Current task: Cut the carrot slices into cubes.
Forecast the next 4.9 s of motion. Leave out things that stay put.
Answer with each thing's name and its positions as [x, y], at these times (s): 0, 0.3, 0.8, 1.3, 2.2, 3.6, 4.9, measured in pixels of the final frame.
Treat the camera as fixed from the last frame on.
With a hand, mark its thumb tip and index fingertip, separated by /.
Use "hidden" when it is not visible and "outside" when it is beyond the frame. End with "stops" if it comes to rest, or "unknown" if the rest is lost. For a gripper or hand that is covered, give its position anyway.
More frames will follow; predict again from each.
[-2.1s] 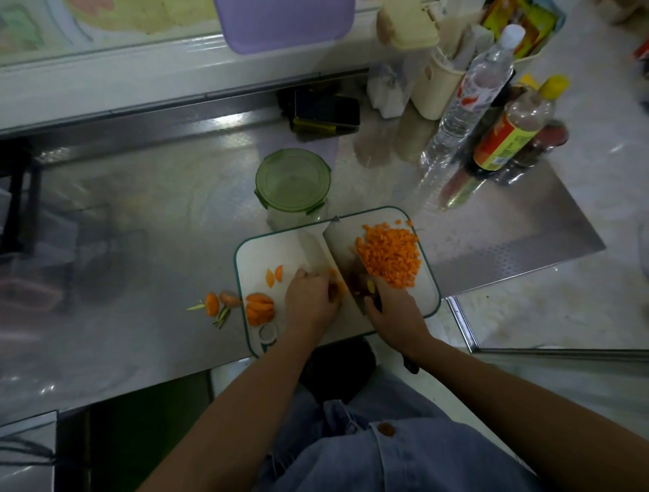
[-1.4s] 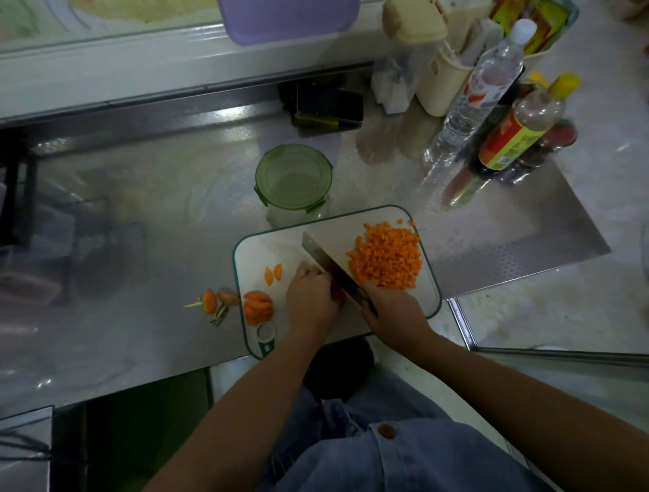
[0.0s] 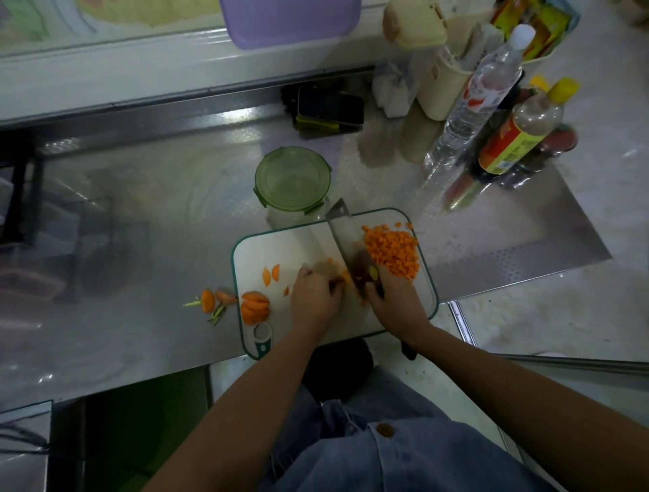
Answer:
cleaver with black handle: [354, 249] [327, 269] [341, 263] [323, 271] [340, 257] [318, 279] [312, 272]
left hand: [339, 282]/[339, 280] [302, 287]/[300, 285] [298, 313]/[303, 295] [312, 284]/[305, 290] [261, 298]/[259, 294] [298, 278]/[293, 279] [254, 312]/[252, 294]
right hand: [368, 280]/[370, 275] [347, 300]/[350, 294] [355, 295]/[362, 300] [344, 301]/[346, 294] [349, 289]/[355, 298] [346, 302]/[342, 288] [332, 294]/[337, 297]

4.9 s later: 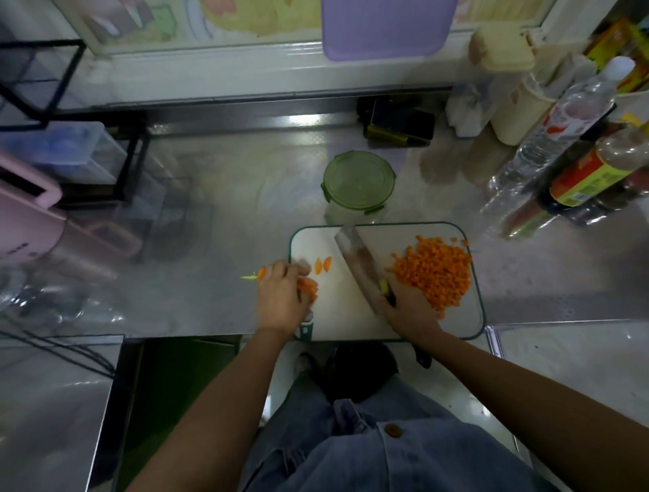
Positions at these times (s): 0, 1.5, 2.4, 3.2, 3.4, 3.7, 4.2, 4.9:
cleaver with black handle: [363, 268] [367, 265] [396, 266] [382, 268] [411, 263] [402, 269] [401, 274] [386, 271]
stack of carrot slices: [306, 286] [311, 273] [366, 279] [352, 271] [366, 274] [371, 277] [373, 278] [369, 282]
left hand: [303, 295]/[303, 279] [306, 276]/[306, 265] [370, 275]/[357, 275] [362, 273]/[350, 267] [380, 275]/[368, 275] [378, 272]/[363, 273] [375, 276]/[368, 271] [372, 278]/[363, 285]
right hand: [378, 293]/[383, 296] [374, 291]/[374, 296] [408, 302]/[411, 304] [398, 298]/[403, 301] [422, 296]/[425, 295] [418, 302]/[423, 307] [414, 308]/[419, 312] [403, 305]/[406, 302]

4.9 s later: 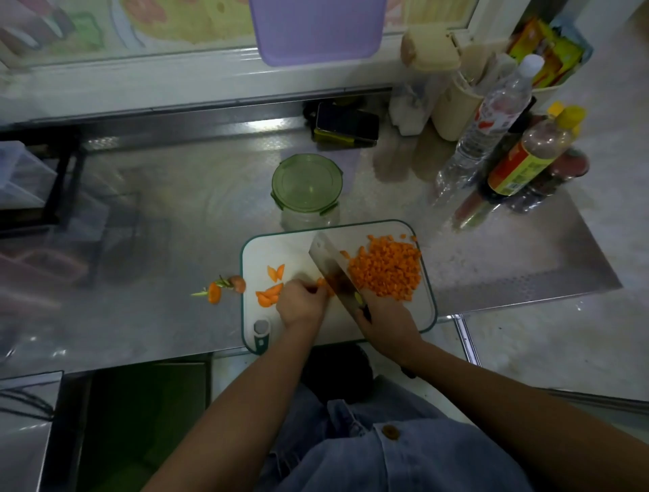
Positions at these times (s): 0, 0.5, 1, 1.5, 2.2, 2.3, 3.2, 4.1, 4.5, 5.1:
cleaver with black handle: [337, 274] [342, 272] [343, 272] [337, 274] [333, 272] [332, 271] [362, 249] [350, 259] [348, 262] [344, 266]
stack of carrot slices: [323, 286] [330, 283] [331, 283] [331, 288] [328, 285] [328, 286] [334, 277] [334, 283] stops
left hand: [325, 282]/[318, 289] [331, 277]/[326, 284] [333, 281]/[325, 282] [329, 280]/[324, 281] [328, 280]/[326, 285] [328, 281]/[327, 284] [322, 277]/[325, 265] [326, 284]/[331, 269] [320, 276]/[323, 268] [330, 285]/[329, 274]
right hand: [356, 306]/[359, 302] [361, 304]/[364, 299] [360, 305]/[361, 294] [362, 308]/[361, 297] [360, 312]/[359, 306] [359, 310]/[361, 304] [375, 286]/[380, 295] [368, 293]/[372, 297] [365, 294]/[369, 300] [359, 302]/[361, 308]

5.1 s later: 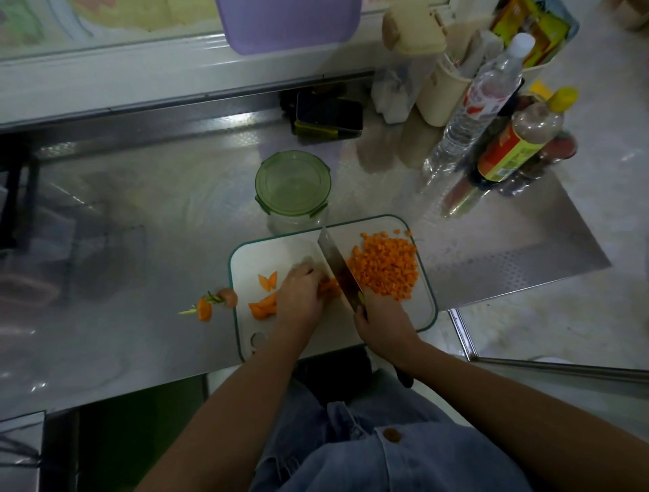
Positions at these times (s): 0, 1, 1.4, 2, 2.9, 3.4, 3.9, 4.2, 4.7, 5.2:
cleaver with black handle: [341, 270] [331, 269] [331, 264] [325, 262] [321, 262] [313, 265] [327, 264] [318, 276] [310, 283] [329, 271]
stack of carrot slices: [329, 287] [325, 287] [325, 289] [322, 292] [320, 292] [316, 294] [318, 296] hidden hidden hidden
left hand: [327, 290]/[324, 279] [324, 288]/[325, 285] [321, 293]/[320, 281] [320, 290]/[322, 283] [315, 292]/[312, 291] [315, 290]/[314, 291] [312, 291]/[309, 289] [296, 304]/[292, 290] [276, 309]/[260, 286] [274, 302]/[268, 288]
right hand: [359, 306]/[362, 312] [351, 304]/[351, 305] [350, 297]/[352, 298] [343, 292]/[345, 291] [337, 293]/[338, 288] [334, 300]/[334, 294] [342, 293]/[342, 284] [336, 310]/[338, 304] [327, 313]/[330, 313] [335, 299]/[331, 300]

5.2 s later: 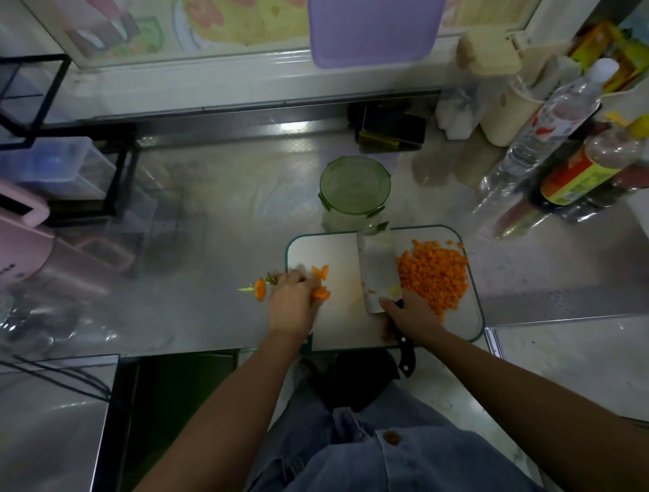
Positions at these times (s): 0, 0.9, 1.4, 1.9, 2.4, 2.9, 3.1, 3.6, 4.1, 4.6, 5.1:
cleaver with black handle: [379, 270] [392, 269] [393, 269] [391, 269] [394, 270] [392, 267] [383, 270] [369, 281] [372, 270] [367, 284] [362, 279]
stack of carrot slices: [319, 293] [361, 296] [362, 296] [364, 293] [361, 289] [365, 295] [364, 297] [365, 299] [364, 298] [364, 304] [364, 303]
left hand: [324, 291]/[320, 279] [366, 296]/[359, 293] [358, 293]/[358, 282] [372, 298]/[361, 280] [364, 291]/[355, 284] [364, 291]/[367, 284] [353, 297]/[363, 277] [358, 290]/[363, 302] [362, 299]/[364, 300] [364, 300]/[362, 299] [359, 296]/[359, 297]
right hand: [382, 297]/[377, 298] [405, 302]/[398, 301] [406, 303]/[406, 308] [406, 303]/[411, 310] [407, 303]/[412, 310] [407, 301]/[410, 307] [403, 299]/[407, 304] [393, 311]/[394, 305] [394, 302]/[395, 301] [391, 314]/[394, 312] [388, 315]/[390, 314]

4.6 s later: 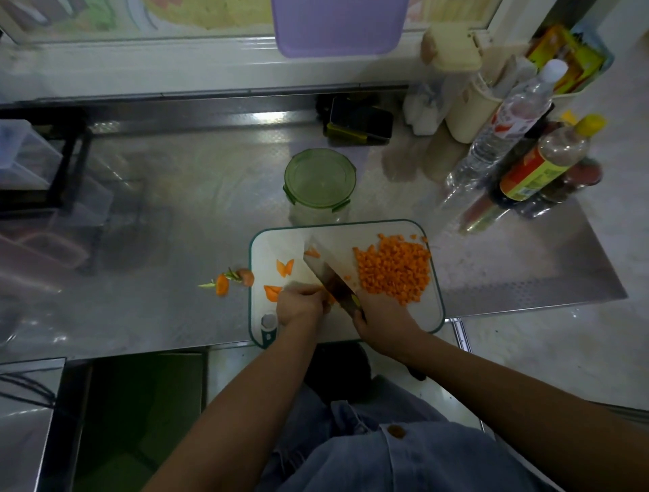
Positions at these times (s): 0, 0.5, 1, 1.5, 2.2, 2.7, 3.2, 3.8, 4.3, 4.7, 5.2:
cleaver with black handle: [332, 278] [326, 274] [372, 244] [375, 255] [380, 254] [399, 256] [406, 256] [402, 250] [401, 252] [399, 255] [338, 282]
stack of carrot slices: [330, 298] [329, 297] [333, 291] [337, 294] [336, 272] [347, 276] hidden hidden hidden hidden hidden
leftover carrot slices: [273, 293] [273, 293] [273, 293] [273, 293] [273, 293] [273, 293] [273, 293] [273, 293] [273, 293] [273, 293] [290, 274]
left hand: [329, 295]/[327, 293] [325, 291]/[325, 291] [322, 289]/[318, 287] [318, 303]/[326, 291] [337, 279]/[319, 280] [338, 268]/[341, 271] [349, 271]/[353, 265] [355, 258]/[347, 274] [355, 292]/[349, 286] [348, 271]/[343, 270] [298, 263]/[298, 272]
right hand: [355, 307]/[357, 305] [352, 308]/[354, 308] [380, 276]/[382, 283] [386, 289]/[394, 299] [389, 290]/[393, 298] [403, 286]/[402, 289] [409, 282]/[410, 288] [407, 278]/[405, 278] [401, 279]/[405, 283] [401, 282]/[402, 286] [354, 316]/[356, 316]

